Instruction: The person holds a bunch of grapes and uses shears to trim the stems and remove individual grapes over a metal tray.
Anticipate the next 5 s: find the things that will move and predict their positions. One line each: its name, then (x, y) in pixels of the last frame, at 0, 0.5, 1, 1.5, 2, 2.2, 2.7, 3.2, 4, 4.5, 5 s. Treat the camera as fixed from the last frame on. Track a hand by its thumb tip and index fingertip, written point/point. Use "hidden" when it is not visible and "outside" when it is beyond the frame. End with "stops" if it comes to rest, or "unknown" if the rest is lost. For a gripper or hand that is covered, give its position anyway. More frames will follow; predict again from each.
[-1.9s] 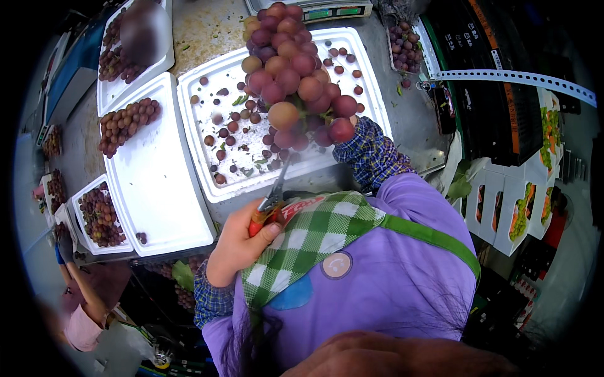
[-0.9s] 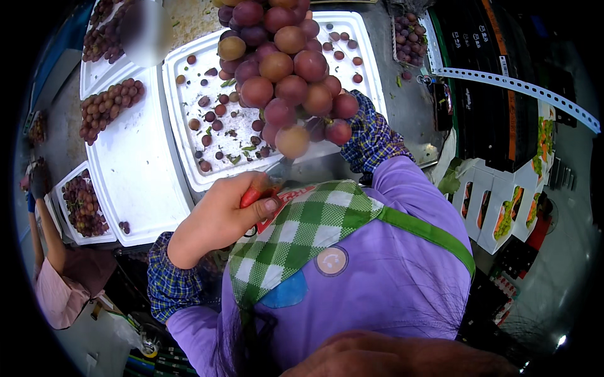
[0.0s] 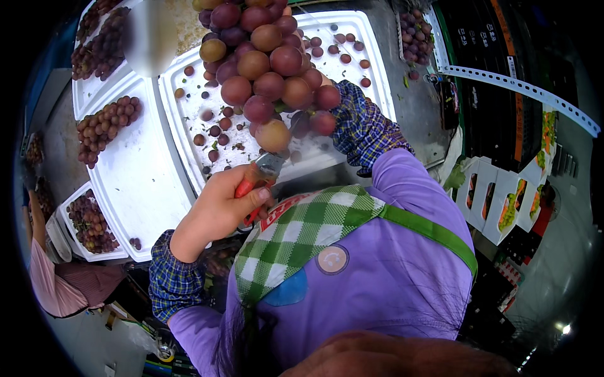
large bunch of purple and yellow grapes: (262, 66) (252, 50) (283, 40) (321, 82) (336, 115) (336, 116) (328, 145) (347, 140) (306, 109) (290, 97) (272, 84)
red-handled pruning shears: (261, 175) (248, 175) (248, 189) (244, 228) (267, 237) (273, 235) (295, 248) (319, 264) (292, 239) (278, 224) (261, 200)
left hand: (267, 192)/(268, 186) (254, 191)/(254, 187) (258, 214)/(261, 199) (255, 253)/(259, 232) (277, 259)/(279, 247) (282, 259)/(282, 245) (284, 269)/(311, 256) (307, 287)/(332, 268) (297, 262)/(308, 242) (282, 249)/(292, 230) (267, 218)/(270, 214)
right hand: (293, 28)/(249, 49) (274, 11)/(231, 39) (314, 11)/(249, 37) (330, 85)/(277, 69) (362, 97)/(297, 88) (357, 93)/(293, 92) (392, 169)/(337, 110) (400, 149)/(337, 90) (354, 104)/(291, 59) (335, 88)/(276, 52) (308, 72)/(254, 44)

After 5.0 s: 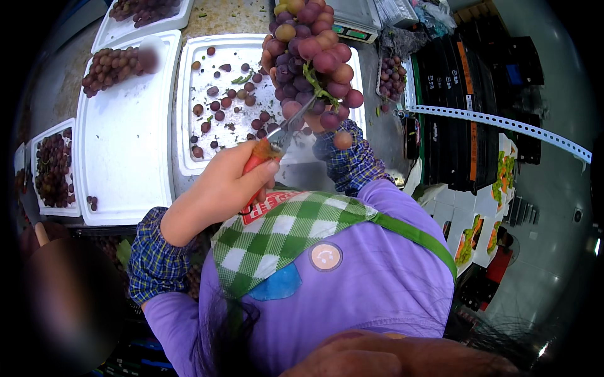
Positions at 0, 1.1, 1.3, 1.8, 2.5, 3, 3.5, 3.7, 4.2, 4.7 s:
large bunch of purple and yellow grapes: (311, 61) (324, 67) (322, 68) (327, 66) (336, 72) (329, 78) (329, 92) (327, 99) (320, 106) (316, 108)
red-handled pruning shears: (269, 151) (280, 144) (284, 142) (245, 134) (292, 158) (283, 171) (268, 167) (263, 160) stops
left hand: (272, 166)/(271, 170) (257, 139)/(297, 168) (261, 137)/(302, 163) (217, 137)/(268, 149) (275, 164)/(309, 183) (263, 176)/(296, 193) (251, 171)/(283, 187) (245, 162)/(276, 181) (252, 161)/(277, 182) (251, 159)/(273, 182)
right hand: (341, 58)/(308, 34) (349, 50)/(317, 28) (356, 50)/(320, 29) (358, 42)/(314, 27) (364, 49)/(311, 34) (380, 67)/(310, 46) (356, 89)/(320, 64) (347, 107)/(312, 78) (330, 103)/(297, 109) (328, 102)/(298, 125)

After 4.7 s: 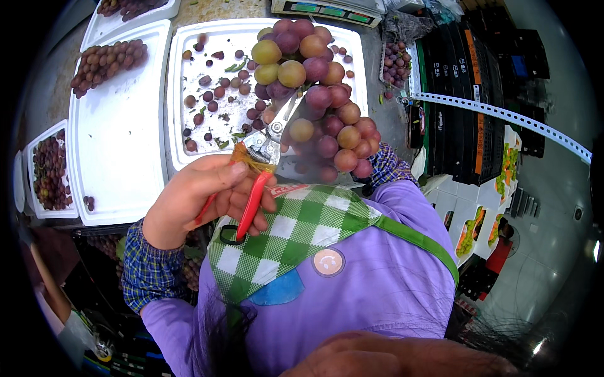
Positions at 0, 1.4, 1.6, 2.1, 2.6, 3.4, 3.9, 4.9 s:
large bunch of purple and yellow grapes: (313, 98) (314, 104) (316, 105) (319, 105) (330, 107) (337, 97) (334, 102) (324, 106)
red-handled pruning shears: (256, 157) (260, 170) (256, 167) (207, 168) (212, 171) (215, 171) (215, 171) (219, 168)
left hand: (240, 160)/(267, 182) (245, 177)/(270, 189) (240, 179)/(265, 187) (202, 178)/(220, 173) (210, 179)/(223, 171) (215, 178)/(228, 172) (218, 176)/(229, 170) (221, 174)/(234, 168)
right hand: (327, 91)/(294, 117) (333, 141)/(308, 97) (333, 145)/(308, 101) (320, 128)/(299, 82) (331, 135)/(318, 91) (340, 121)/(332, 88) (334, 130)/(329, 89) (328, 148)/(318, 93)

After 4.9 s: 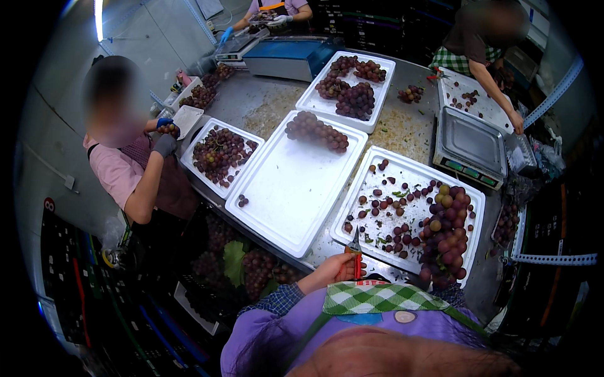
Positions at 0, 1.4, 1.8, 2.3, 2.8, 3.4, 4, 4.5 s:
right hand: (437, 264)/(444, 226) (445, 258)/(441, 229) (446, 256)/(440, 229) (446, 254)/(439, 227) (448, 257)/(440, 232) (449, 258)/(439, 235) (450, 256)/(439, 234) (451, 254)/(439, 233)

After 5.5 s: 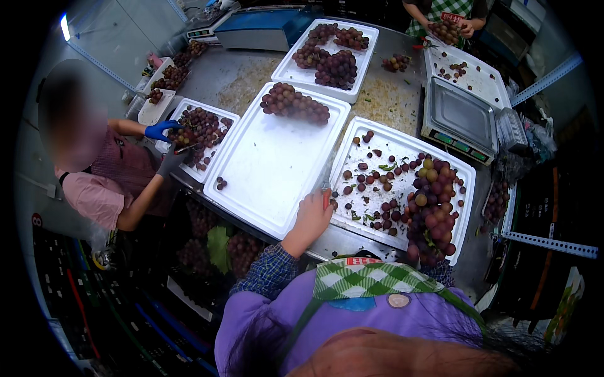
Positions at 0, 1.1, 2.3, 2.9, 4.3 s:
large bunch of purple and yellow grapes: (431, 209) (393, 184) (392, 178) (413, 195) hidden
red-handled pruning shears: (325, 191) (327, 191) (327, 191) (327, 191) (336, 207)
left hand: (332, 208)/(323, 191) (367, 160)/(403, 172) (384, 158)/(390, 159) (395, 205)/(399, 192) (333, 216)/(332, 212)
right hand: (441, 231)/(429, 205) (414, 168)/(399, 163) (406, 149)/(388, 148) (440, 175)/(417, 163) unknown

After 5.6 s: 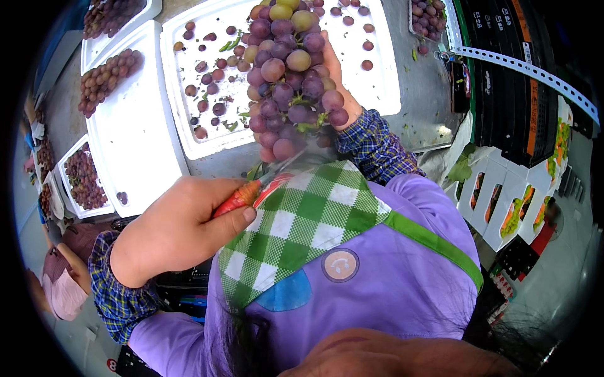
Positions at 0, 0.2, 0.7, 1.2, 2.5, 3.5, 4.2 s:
large bunch of purple and yellow grapes: (291, 75) (298, 73) (287, 66) (284, 67) (292, 60) (318, 56) (330, 57)
red-handled pruning shears: (248, 193) (220, 169) (256, 66) (203, 73) (175, 132) (276, 156) (302, 154)
left hand: (249, 213)/(245, 211) (224, 195)/(226, 181) (261, 93)/(229, 65) (222, 88)/(193, 71) (204, 143)/(181, 122) (286, 172)/(271, 162) (308, 164)/(290, 170)
right hand: (340, 32)/(271, 43) (332, 37)/(273, 47) (330, 23)/(274, 20) (329, 25)/(272, 23) (347, 26)/(293, 16) (388, 37)/(335, 14) (399, 41)/(352, 14)

